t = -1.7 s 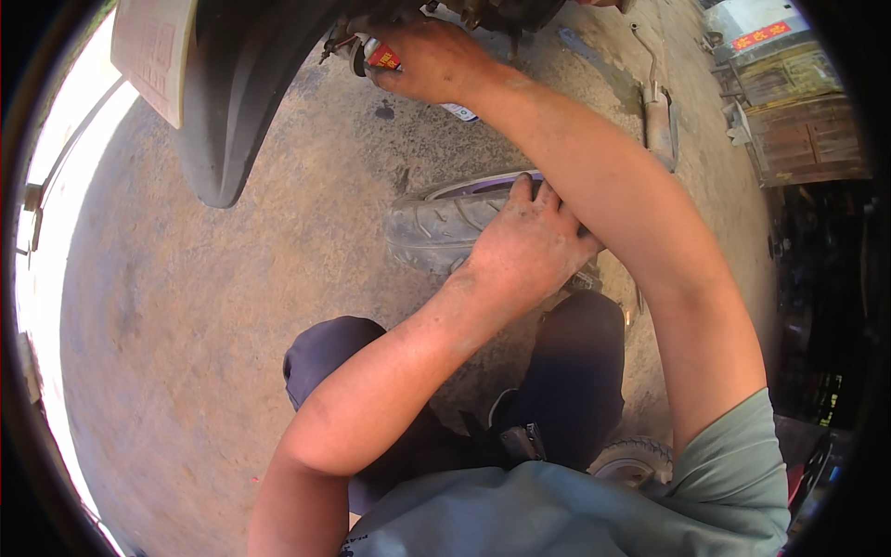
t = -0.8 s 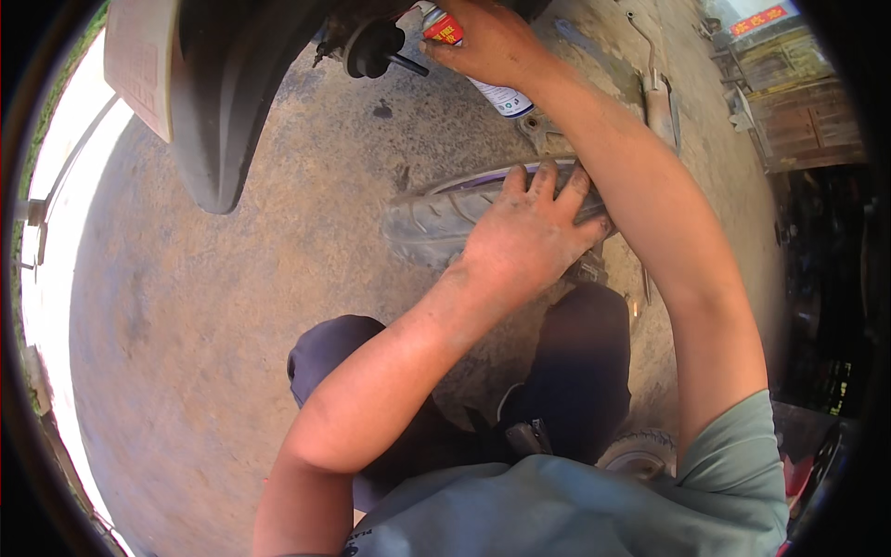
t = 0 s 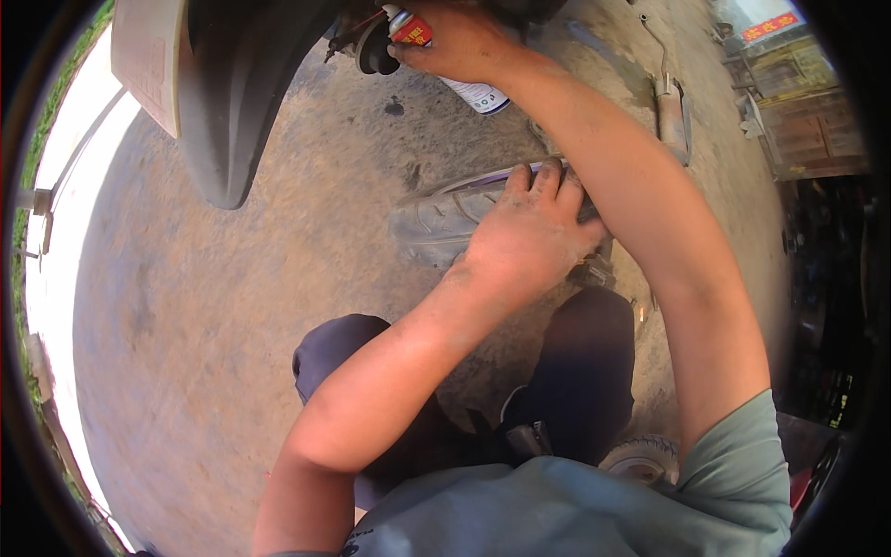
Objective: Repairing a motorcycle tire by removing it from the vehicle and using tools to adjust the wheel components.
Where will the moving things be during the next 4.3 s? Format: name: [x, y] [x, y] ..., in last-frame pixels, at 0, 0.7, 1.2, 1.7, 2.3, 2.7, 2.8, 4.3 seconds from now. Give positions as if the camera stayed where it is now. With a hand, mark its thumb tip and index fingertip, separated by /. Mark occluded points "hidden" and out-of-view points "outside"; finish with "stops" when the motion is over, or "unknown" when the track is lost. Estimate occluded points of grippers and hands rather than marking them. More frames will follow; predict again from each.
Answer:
scooter wheel with purple rim: [471, 216] [475, 214] [478, 214] [475, 216] [513, 208] [593, 177] [589, 167] [529, 138]
lubricant spray can: [445, 61] [495, 82] [491, 78] [497, 84] [598, 84] [709, 266] [680, 327] [637, 342]
left hand: [569, 235]/[599, 210] [577, 240]/[603, 220] [576, 241]/[605, 223] [575, 239]/[606, 222] [557, 246]/[620, 208] [523, 218]/[568, 125] [521, 195]/[554, 105] [512, 80]/[505, 21]
right hand: [400, 45]/outside [455, 68]/[442, 27] [449, 64]/[438, 22] [455, 68]/[441, 26] [568, 59]/[571, 12] [712, 256]/[735, 252] [681, 317]/[702, 318] [633, 370]/[650, 372]

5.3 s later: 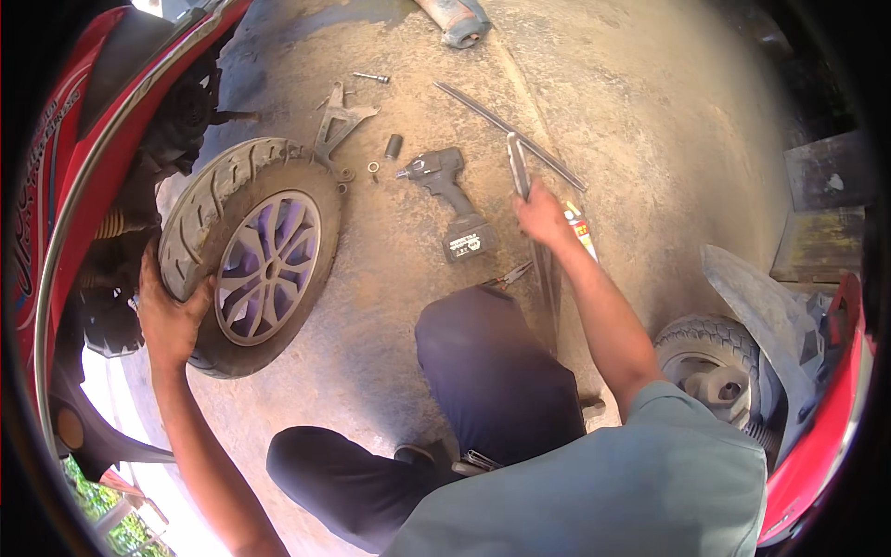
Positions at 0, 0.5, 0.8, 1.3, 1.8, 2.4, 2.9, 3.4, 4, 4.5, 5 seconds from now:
scooter wheel with purple rim: [255, 258] [252, 252] [259, 248] [262, 243] [276, 238] [276, 176] outside outside [747, 12] [744, 20] [729, 36]
flat steel tire lever: [530, 209] [552, 143] [553, 148] [547, 189] [672, 277] [842, 163] [808, 123] hidden [807, 79] [797, 59] [777, 66]
long curved steel tire lever: [510, 132] [510, 132] [512, 118] [522, 165] [659, 244] [816, 112] [798, 111] hidden [804, 74] [796, 58] [777, 62]
left hand: [205, 279]/[153, 239] [211, 270]/[157, 231] [214, 266]/[159, 230] [222, 266]/[181, 218] [255, 269]/[200, 225] [259, 216]/[214, 167] outside outside [761, 3]/outside [762, 23]/[757, 12] [740, 36]/[744, 36]
right hand: [516, 197]/[532, 187] [542, 152]/[555, 138] [547, 151]/[555, 136] [546, 199]/[552, 206] [664, 354]/[657, 350] [813, 197]/[809, 206] [792, 162]/[795, 178] unknown

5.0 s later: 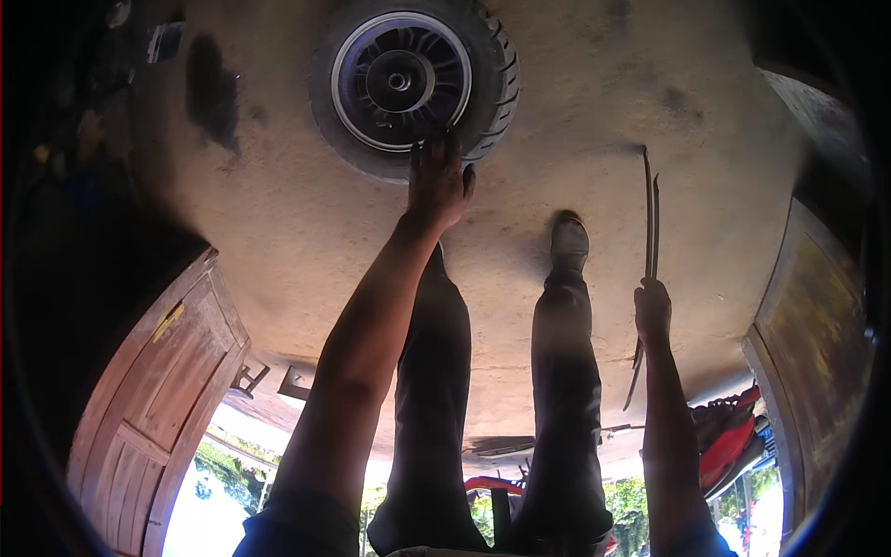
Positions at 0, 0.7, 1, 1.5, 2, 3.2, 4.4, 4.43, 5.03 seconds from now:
scooter wheel with purple rim: [411, 84] [398, 86] [398, 86] [403, 95] [397, 97] [384, 94] outside outside hidden
flat steel tire lever: [653, 285] [603, 176] [603, 176] [603, 176] [603, 176] [603, 176] [603, 176] [603, 176] hidden
long curved steel tire lever: [649, 258] [589, 157] [589, 157] [589, 157] [589, 157] [589, 157] hidden hidden hidden
left hand: [471, 167]/[452, 121] [406, 248]/[399, 238] [382, 144]/[374, 132] [385, 119]/[388, 110] [391, 122]/[389, 110] [473, 206]/[465, 210] [301, 199]/[299, 205] [286, 128]/[285, 138] unknown
right hand: [639, 288]/[644, 277] [614, 220]/[621, 215] [589, 212]/[594, 207] [457, 145]/[460, 139] [451, 141]/[460, 132] [462, 150]/[469, 140] [806, 222]/[796, 228] [817, 187]/[807, 193] unknown

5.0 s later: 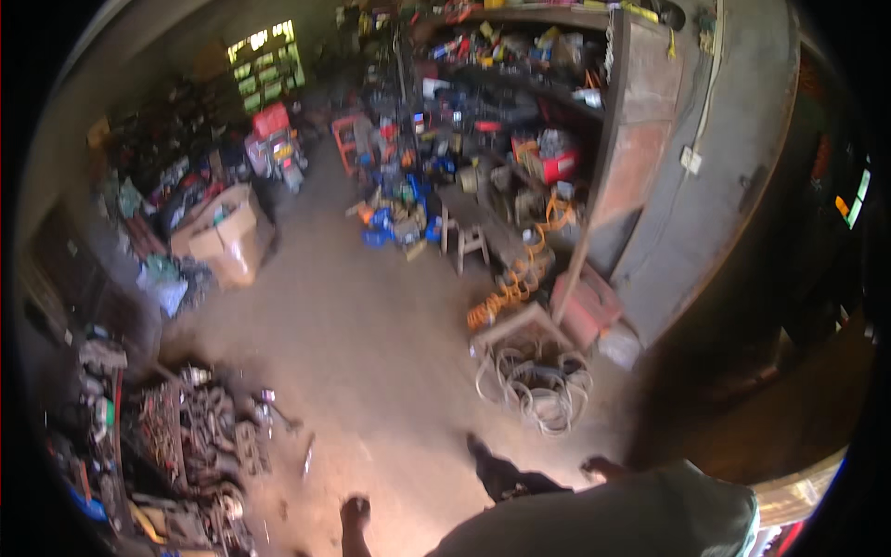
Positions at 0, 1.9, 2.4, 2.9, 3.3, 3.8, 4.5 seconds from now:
left hand: [365, 497]/[360, 495] [286, 278]/[285, 282] [263, 229]/[264, 231] [258, 209]/[258, 211] [241, 194]/[242, 197] [217, 184]/[217, 186] [145, 172]/[143, 174]
right hand: [572, 460]/[574, 460] [369, 204]/[370, 206] [349, 179]/[350, 181] [281, 159]/[283, 162] [263, 165]/[265, 166] [258, 163]/[257, 164] [180, 156]/[179, 157]

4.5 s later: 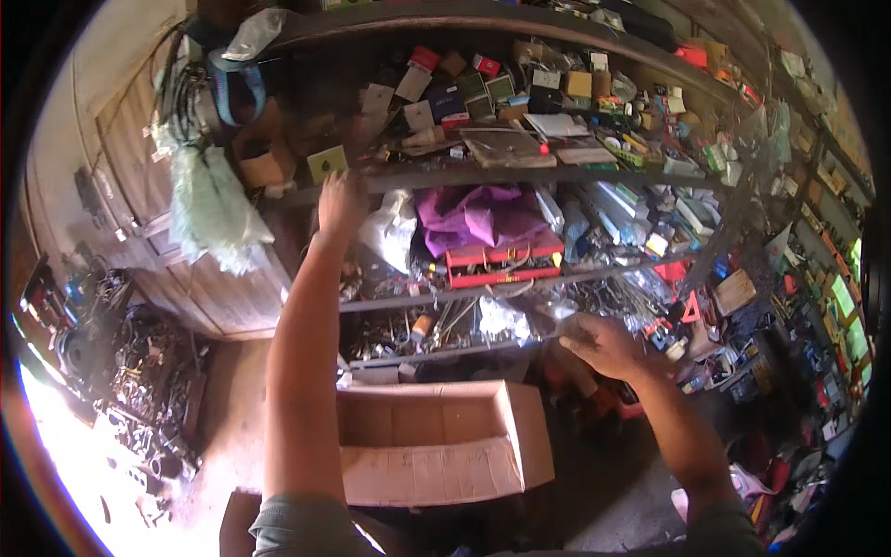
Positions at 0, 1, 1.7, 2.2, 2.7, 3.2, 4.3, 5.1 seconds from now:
small metal valve core tool: hidden [454, 161] [459, 241] [446, 526] outside hidden outside hidden
left hand: [364, 180]/[356, 180] [378, 156]/[372, 157] [371, 163]/[364, 159] [434, 536]/[427, 526] outside unknown
right hand: [563, 342]/[562, 332] [459, 167]/[456, 163] [465, 248]/[465, 250] [469, 514]/[459, 510] outside unknown

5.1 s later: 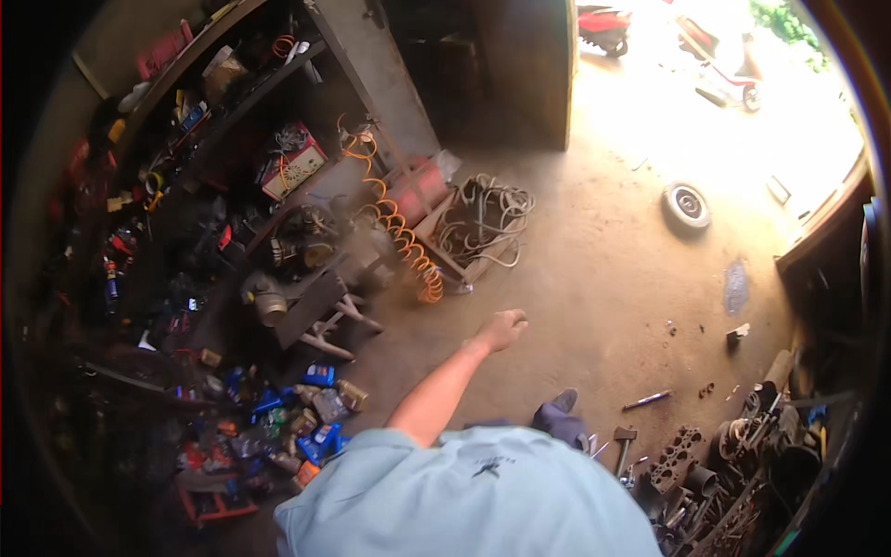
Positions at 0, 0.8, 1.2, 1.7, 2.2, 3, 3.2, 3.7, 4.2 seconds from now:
small metal valve core tool: hidden [745, 262] [714, 203] [694, 198] [695, 199] [695, 207] stops
left hand: [521, 326]/[517, 321] [612, 180]/[605, 185] [669, 149]/[666, 149] [672, 187]/[669, 175] [672, 189]/[670, 176] stops
right hand: [626, 490]/[626, 489] [745, 255]/[743, 261] [714, 201]/[714, 203] [694, 198]/[695, 198] [695, 199]/[696, 199] [696, 208]/[696, 206] stops

